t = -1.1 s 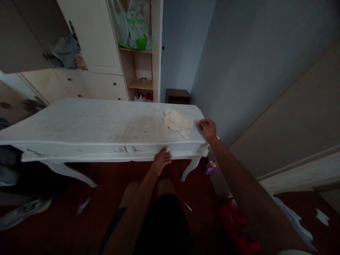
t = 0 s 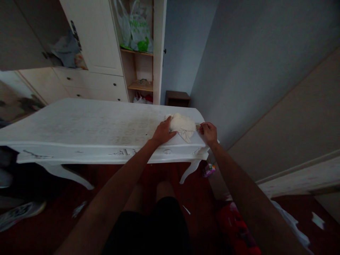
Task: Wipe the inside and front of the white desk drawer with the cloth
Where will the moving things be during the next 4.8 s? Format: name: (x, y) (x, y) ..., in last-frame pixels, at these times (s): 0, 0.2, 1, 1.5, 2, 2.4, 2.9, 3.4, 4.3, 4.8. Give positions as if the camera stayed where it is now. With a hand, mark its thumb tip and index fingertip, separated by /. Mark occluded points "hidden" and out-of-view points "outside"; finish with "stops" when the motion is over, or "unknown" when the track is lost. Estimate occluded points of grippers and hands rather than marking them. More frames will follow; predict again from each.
cream cleaning cloth: (182, 125) (182, 126) (158, 126) (157, 125) (157, 125) (157, 126) (156, 126) (156, 126) (156, 126) (152, 132)
white desk drawer: (167, 153) (167, 153) (167, 153) (167, 154) (165, 157) (165, 163) (164, 175) (164, 181) stops
left hand: (176, 133)/(173, 119) (172, 131)/(172, 120) (145, 127)/(144, 121) (145, 127)/(144, 122) (145, 126)/(143, 122) (145, 126)/(143, 122) (145, 127)/(143, 123) (145, 127)/(142, 123) (145, 128)/(142, 123) (146, 140)/(139, 138)
right hand: (202, 123)/(200, 126) (202, 123)/(200, 126) (202, 137)/(199, 138) (169, 149)/(163, 154) (167, 156)/(164, 161) (169, 171)/(164, 177) (170, 195)/(163, 202) (170, 210)/(163, 219) (169, 213)/(164, 223) (169, 213)/(164, 220)

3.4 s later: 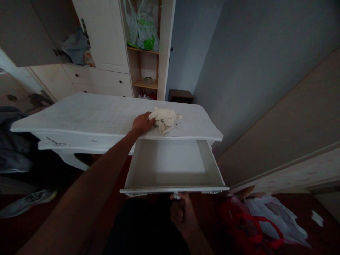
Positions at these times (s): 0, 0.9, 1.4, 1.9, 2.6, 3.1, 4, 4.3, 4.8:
cream cleaning cloth: (164, 119) (164, 119) (160, 124) (162, 125) (156, 155) (155, 150) (192, 149) (195, 158) (195, 170)
left hand: (154, 120)/(151, 116) (154, 120)/(150, 117) (155, 130)/(149, 129) (171, 124)/(159, 111) (158, 160)/(164, 151) (163, 147)/(157, 142) (198, 150)/(196, 141) (202, 164)/(199, 156) (208, 184)/(204, 171)

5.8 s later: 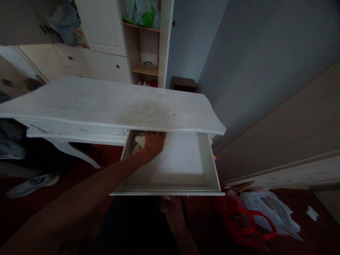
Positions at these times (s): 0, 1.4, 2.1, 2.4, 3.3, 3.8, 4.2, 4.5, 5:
cream cleaning cloth: (150, 142) (152, 146) (165, 143) (170, 142) (198, 151) (204, 176) (174, 177) (149, 177) (148, 145)
left hand: (163, 143)/(163, 135) (153, 154)/(153, 142) unknown
right hand: (169, 193)/(165, 196) (175, 197)/(171, 203) (173, 199)/(171, 206) (172, 199)/(169, 203) (173, 197)/(168, 203) (172, 197)/(166, 202) (172, 198)/(169, 201) stops

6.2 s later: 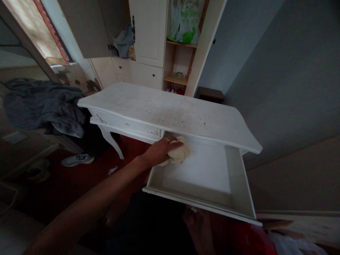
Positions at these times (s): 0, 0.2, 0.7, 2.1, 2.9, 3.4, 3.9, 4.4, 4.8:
cream cleaning cloth: (175, 151) (170, 139) (152, 170) (226, 196) (224, 169) (229, 167) (229, 193) (211, 188) (207, 175)
left hand: (168, 154)/(183, 145) (162, 141)/(174, 129) (147, 170)/(155, 161) (254, 214)/(238, 199) (231, 152)/(224, 156) (239, 150)/(232, 154) (255, 191)/(239, 183) (225, 189)/(222, 180) (223, 168)/(225, 159)

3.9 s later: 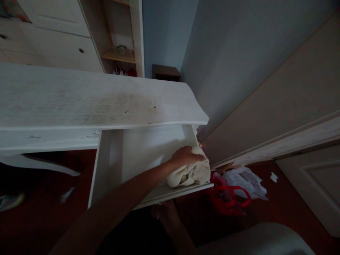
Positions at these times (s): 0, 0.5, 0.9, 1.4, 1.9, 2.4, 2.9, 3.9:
cream cleaning cloth: (189, 170) (175, 172) (169, 162) (166, 164) (168, 140) (171, 155) (174, 167) hidden
left hand: (207, 161)/(196, 157) (186, 168)/(183, 160) (182, 149)/(182, 140) (177, 166)/(177, 146) (180, 139)/(179, 129) (187, 157)/(188, 155) (194, 180)/(191, 179) unknown

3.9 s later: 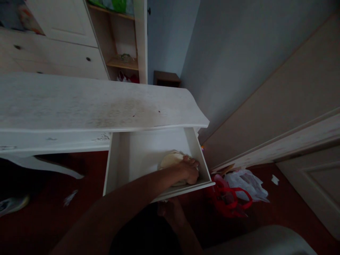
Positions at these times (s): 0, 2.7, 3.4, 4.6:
cream cleaning cloth: hidden (178, 142) (182, 132) (117, 104)

